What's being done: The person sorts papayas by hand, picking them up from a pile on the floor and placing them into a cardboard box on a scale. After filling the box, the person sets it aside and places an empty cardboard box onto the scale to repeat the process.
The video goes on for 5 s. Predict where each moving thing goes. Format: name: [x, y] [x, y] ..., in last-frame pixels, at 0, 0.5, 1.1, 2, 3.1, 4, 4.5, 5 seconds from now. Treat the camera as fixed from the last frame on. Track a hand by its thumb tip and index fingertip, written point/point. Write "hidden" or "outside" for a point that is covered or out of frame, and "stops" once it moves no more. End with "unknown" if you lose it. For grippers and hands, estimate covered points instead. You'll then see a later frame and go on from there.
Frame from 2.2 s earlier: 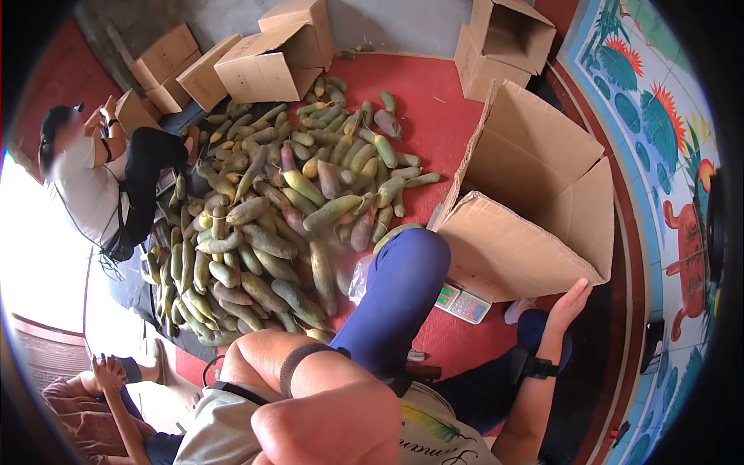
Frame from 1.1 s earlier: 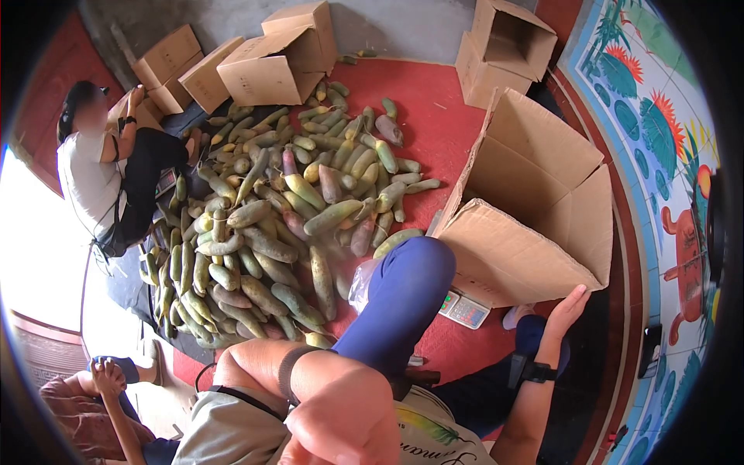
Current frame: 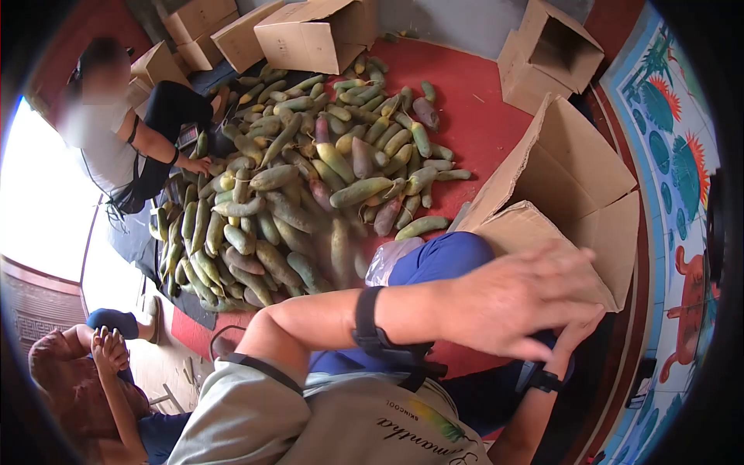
yellow-tipped green papaya: hidden [331, 322] [331, 322] [331, 322] [331, 322] [335, 260] [581, 159] hidden
left hand: [527, 356]/[588, 302] [303, 273]/[306, 267] [307, 275]/[313, 263] [279, 267]/[283, 256] [310, 309]/[309, 307] [324, 264]/[324, 272] [520, 150]/[525, 174] [567, 206]/[569, 200]

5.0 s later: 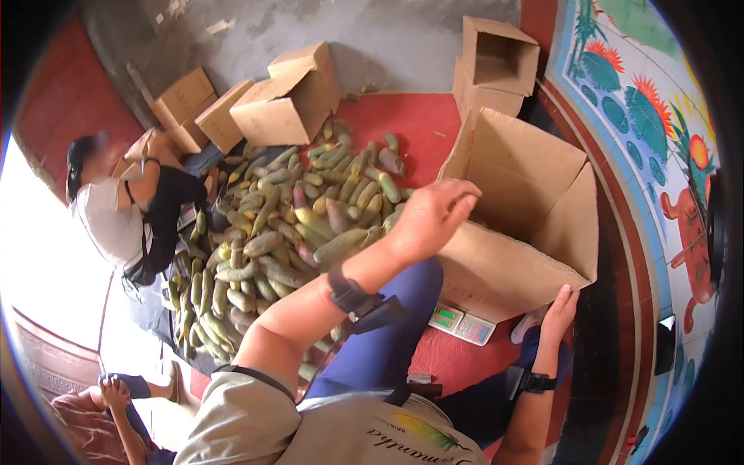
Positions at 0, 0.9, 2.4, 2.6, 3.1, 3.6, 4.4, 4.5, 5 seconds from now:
long dull green papaya: [308, 372] [319, 375] [284, 281] [286, 290] stops
yellow-green papaya: [311, 384] [311, 384] [311, 384] [311, 384] [337, 396] [326, 381] [309, 306] [298, 280] [322, 139]
left hand: [468, 202]/[473, 196] [301, 368]/[293, 358] [274, 295]/[265, 285] [297, 348]/[294, 342] [324, 404]/[325, 393] [321, 397]/[313, 386] [311, 323]/[311, 323] [305, 298]/[304, 300] [333, 135]/[342, 162]

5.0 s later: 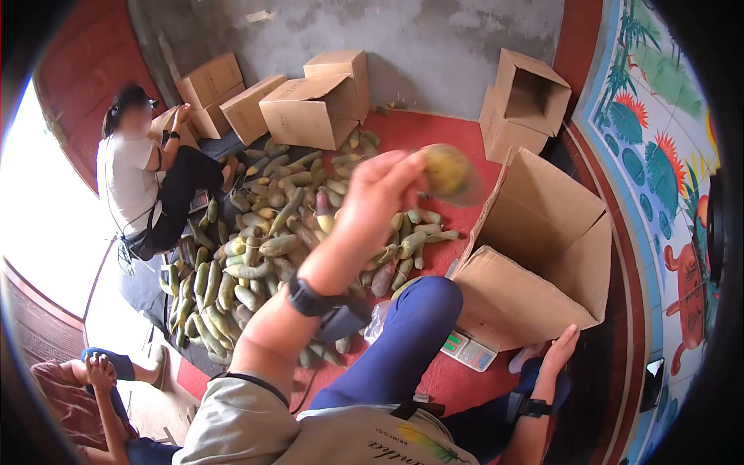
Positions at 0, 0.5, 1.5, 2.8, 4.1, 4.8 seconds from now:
yellow-green papaya: [446, 173] [538, 270] hidden hidden hidden hidden
left hand: [419, 161]/[420, 188] [539, 257]/[528, 260] [297, 348]/[297, 348] [262, 331]/[241, 314] [272, 359]/[263, 349] [302, 323]/[301, 314]
right hand: [574, 326]/[568, 324] [571, 327]/[570, 322] [576, 326]/[571, 324] [580, 325]/[581, 323] [477, 460]/outside [449, 422]/[468, 433]

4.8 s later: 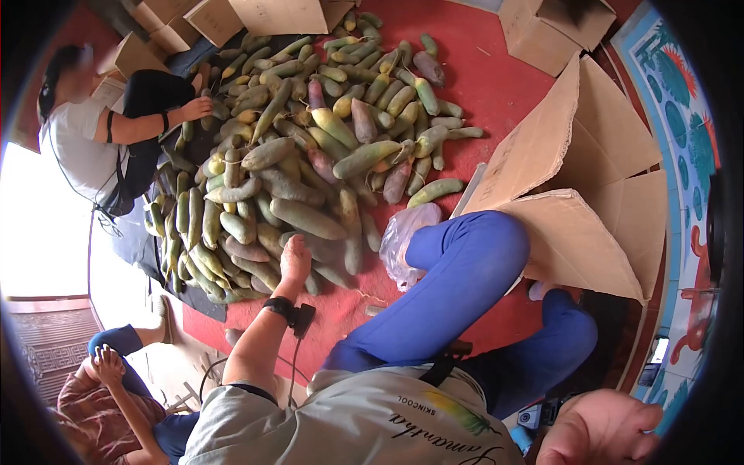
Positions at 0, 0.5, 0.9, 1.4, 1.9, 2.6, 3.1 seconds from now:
large green papaya: [366, 159] [366, 159] [371, 157] [372, 173] [379, 185] [585, 314] [615, 294]
left hand: [305, 250]/[302, 238] [340, 195]/[333, 175] [350, 182]/[340, 158] [371, 206]/[359, 206] [371, 219]/[371, 216] [521, 355]/[543, 316] [563, 309]/[599, 258]

